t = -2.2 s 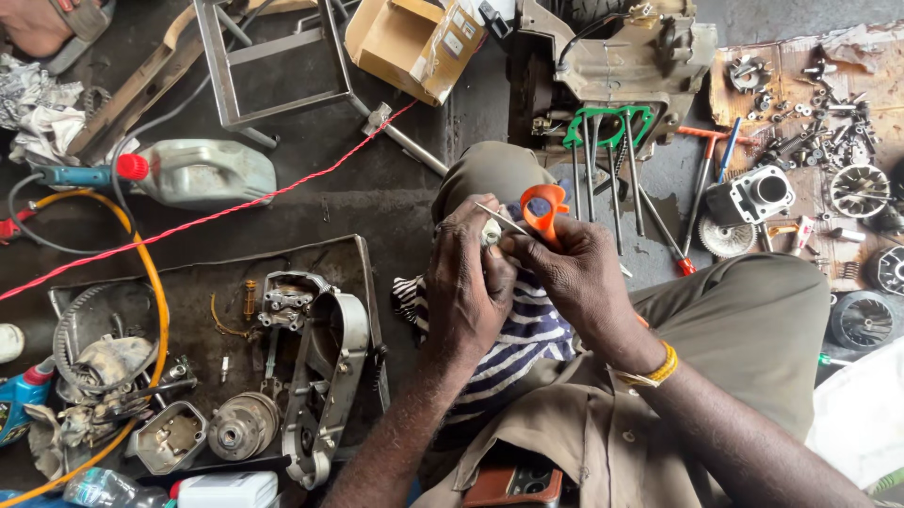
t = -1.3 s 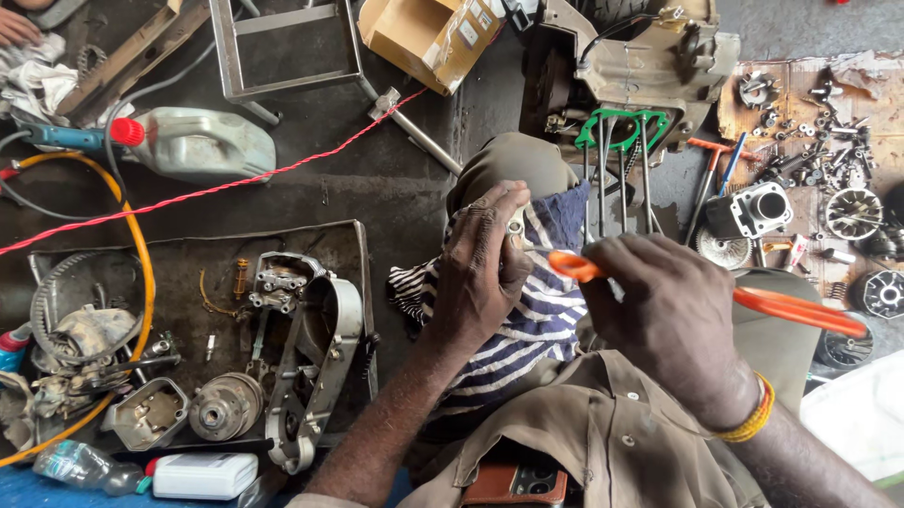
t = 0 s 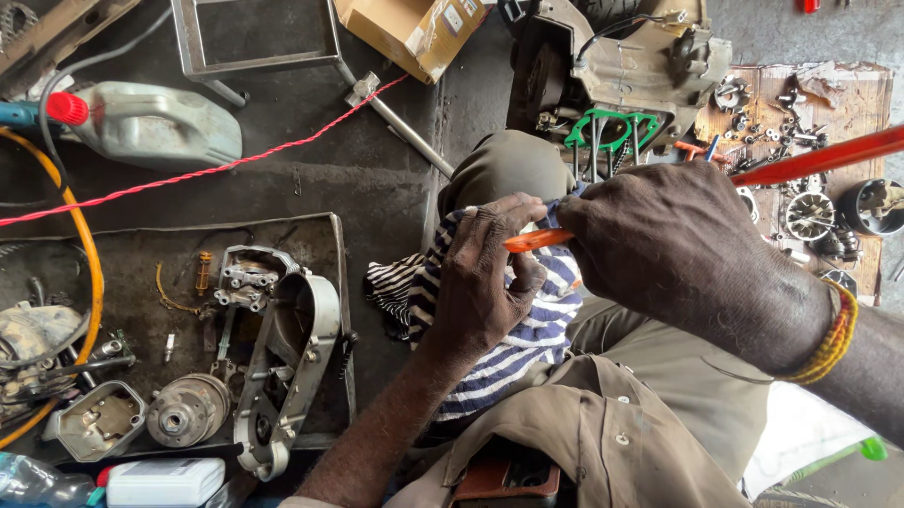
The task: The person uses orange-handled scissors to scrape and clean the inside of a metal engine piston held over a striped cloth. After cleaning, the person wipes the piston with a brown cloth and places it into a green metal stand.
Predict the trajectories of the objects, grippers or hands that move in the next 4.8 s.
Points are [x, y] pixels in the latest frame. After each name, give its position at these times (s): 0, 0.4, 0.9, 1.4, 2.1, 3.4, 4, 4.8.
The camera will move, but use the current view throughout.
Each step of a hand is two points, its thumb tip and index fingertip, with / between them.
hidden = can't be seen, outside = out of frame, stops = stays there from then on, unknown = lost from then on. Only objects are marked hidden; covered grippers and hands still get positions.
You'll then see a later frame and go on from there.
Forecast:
orange-handled scissors: [551, 237] [546, 272] [613, 216] [560, 231] [574, 223] [572, 239] [561, 242] [564, 257]
metal engine piston: [518, 243] [512, 243] [486, 229] [492, 231] [503, 227] [486, 232] [486, 235] [498, 251]
left hand: [530, 247]/[536, 207] [531, 276]/[523, 216] [493, 246]/[494, 200] [491, 254]/[485, 189] [505, 259]/[490, 190] [495, 249]/[492, 194] [498, 255]/[469, 211] [519, 280]/[497, 224]
right hand: [589, 229]/[595, 233] [582, 264]/[561, 232] [566, 223]/[568, 201] [512, 243]/[507, 245] [529, 241]/[526, 229] [512, 245]/[509, 220] [518, 245]/[513, 243] [524, 243]/[525, 224]

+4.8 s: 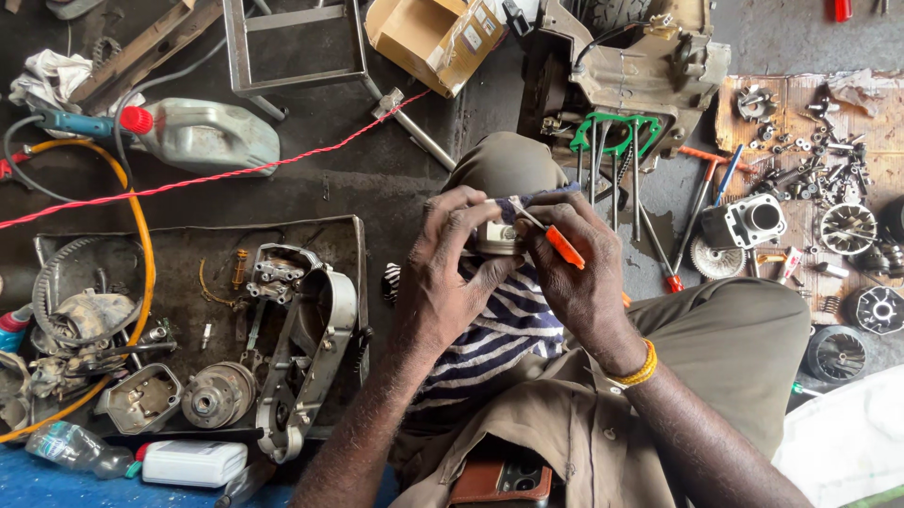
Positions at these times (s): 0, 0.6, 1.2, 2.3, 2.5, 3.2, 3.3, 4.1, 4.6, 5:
orange-handled scissors: [561, 244] [575, 251] [572, 267] [568, 221] [566, 225] [581, 226] [582, 226] [587, 227] [580, 221] [604, 219]
metal engine piston: [497, 236] [498, 250] [501, 252] [509, 253] [509, 253] [515, 254] stops
left hand: [517, 264]/[496, 210] [518, 271]/[499, 226] [520, 267]/[502, 228] [522, 271]/[507, 235] [522, 271]/[505, 234] [524, 275]/[513, 236] [524, 272]/[512, 237] [524, 272]/[506, 235] [530, 283]/[518, 248] [526, 274]/[506, 241]
right hand: [523, 230]/[524, 212] [521, 248]/[518, 226] [535, 267]/[513, 235] [529, 245]/[532, 232] [523, 244]/[528, 230] [540, 247]/[536, 229] [538, 246]/[534, 227] [534, 246]/[537, 235] [538, 252]/[548, 255] [538, 246]/[544, 233]

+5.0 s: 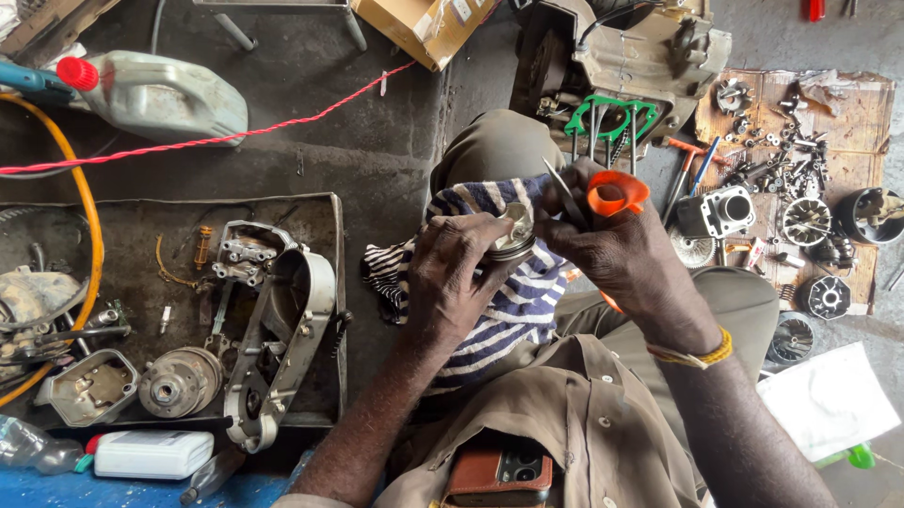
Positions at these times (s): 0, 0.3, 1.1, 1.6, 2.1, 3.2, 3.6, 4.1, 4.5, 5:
orange-handled scissors: [607, 202] [592, 217] [570, 206] [576, 202] [573, 204] [602, 249] [586, 245] [572, 245] [587, 263] [582, 249]
metal engine piston: [513, 234] [510, 239] [524, 238] [526, 236] [521, 238] [513, 235] [513, 246] [522, 247] [514, 257] [492, 250]
left hand: [520, 257]/[504, 221] [518, 266]/[504, 223] [525, 268]/[517, 227] [532, 267]/[522, 227] [530, 263]/[516, 224] [534, 255]/[521, 217] [534, 262]/[524, 219] [539, 263]/[533, 226] [538, 277]/[521, 240] [518, 270]/[504, 241]
right hand: [537, 227]/[544, 214] [532, 232]/[529, 219] [531, 227]/[549, 216] [536, 222]/[547, 221] [532, 227]/[539, 218] [574, 252]/[589, 252] [586, 257]/[571, 240] [590, 246]/[596, 249] [587, 270]/[555, 244] [537, 260]/[548, 246]

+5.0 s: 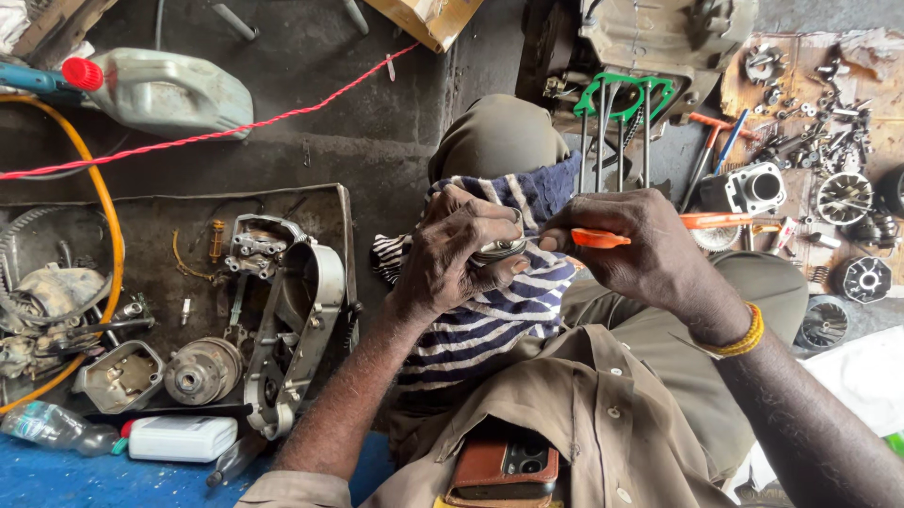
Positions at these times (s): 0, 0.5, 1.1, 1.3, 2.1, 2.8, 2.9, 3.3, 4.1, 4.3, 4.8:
orange-handled scissors: [596, 238] [577, 263] [588, 260] [583, 272] [593, 264] [574, 265] [574, 262] [573, 266] [585, 295] [569, 281] [572, 264]
metal engine piston: [501, 241] [497, 246] [503, 255] [504, 252] [499, 254] [493, 247] [491, 245] [494, 246] [482, 263] [485, 257] [490, 261]
left hand: [528, 262]/[513, 233] [524, 270]/[508, 243] [535, 272]/[519, 243] [534, 266]/[522, 238] [529, 270]/[515, 242] [512, 263]/[504, 240] [510, 261]/[505, 236] [498, 263]/[502, 225] [493, 280]/[480, 268] [495, 278]/[485, 256] [513, 302]/[495, 237]
right hand: [549, 251]/[560, 236] [552, 297]/[546, 250] [566, 266]/[550, 253] [577, 278]/[567, 251] [549, 261]/[549, 246] [554, 290]/[545, 243] [559, 290]/[543, 247] [552, 271]/[540, 248] [531, 297]/[531, 271] [522, 281]/[520, 265] [524, 271]/[528, 255]

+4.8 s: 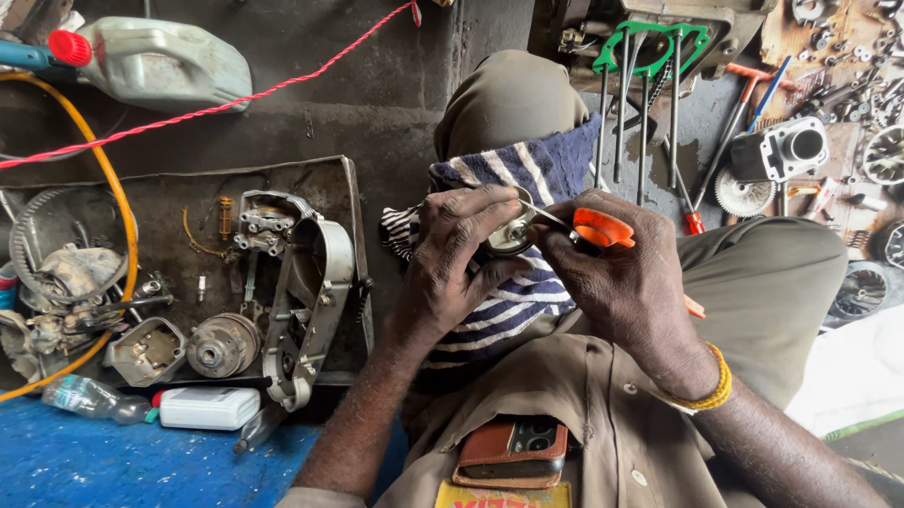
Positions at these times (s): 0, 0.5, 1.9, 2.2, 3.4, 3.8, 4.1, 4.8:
orange-handled scissors: [597, 230] [611, 212] [591, 240] [632, 234] [616, 182] [615, 165] [616, 160] [599, 177]
metal engine piston: [507, 229] [518, 225] [515, 215] [518, 218] [540, 223] [536, 224] [538, 227] [545, 221]
left hand: [532, 272]/[513, 203] [539, 262]/[520, 197] [539, 244]/[518, 183] [542, 249]/[524, 199] [589, 265]/[566, 195] [581, 269]/[560, 196] [583, 267]/[560, 200] [585, 248]/[554, 209]
right hand: [544, 239]/[548, 221] [543, 228]/[544, 227] [545, 231]/[539, 205] [563, 241]/[540, 206] [603, 212]/[620, 199] [576, 207]/[625, 218] [589, 211]/[568, 210] [593, 206]/[643, 233]

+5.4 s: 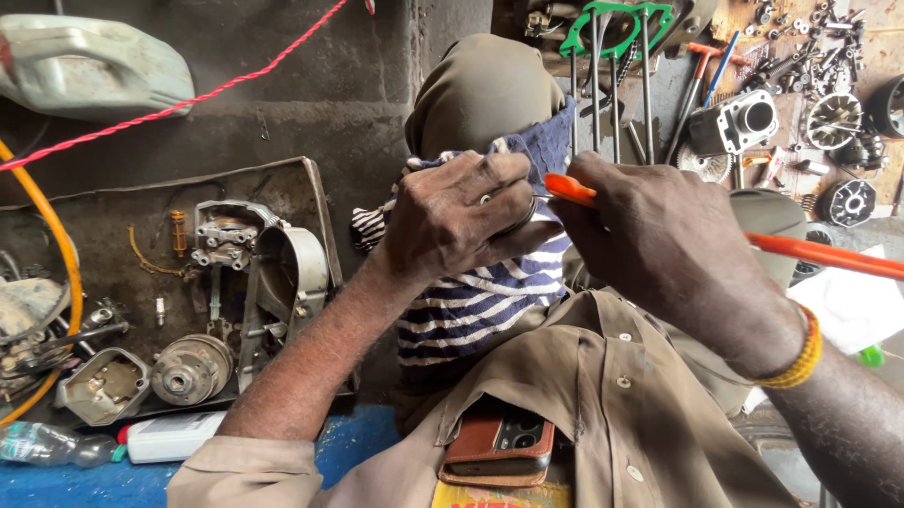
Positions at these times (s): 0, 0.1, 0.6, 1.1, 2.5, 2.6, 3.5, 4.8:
orange-handled scissors: [576, 192] [591, 196] [589, 204] [611, 216] [583, 219] [579, 225] [578, 245] [679, 261]
metal engine piston: [511, 209] [506, 210] [497, 228] [514, 224] [500, 226] [498, 225] [470, 208] [502, 226]
left hand: [552, 233]/[519, 195] [546, 242]/[513, 204] [538, 268]/[507, 207] [544, 265]/[520, 211] [532, 254]/[508, 216] [528, 249]/[507, 215] [485, 221]/[474, 201] [516, 247]/[503, 231]
right hand: [561, 209]/[593, 205] [578, 215]/[598, 207] [531, 229]/[535, 221] [547, 233]/[550, 241] [526, 231]/[529, 224] [525, 231]/[535, 219] [539, 264]/[495, 217] [558, 286]/[550, 215]

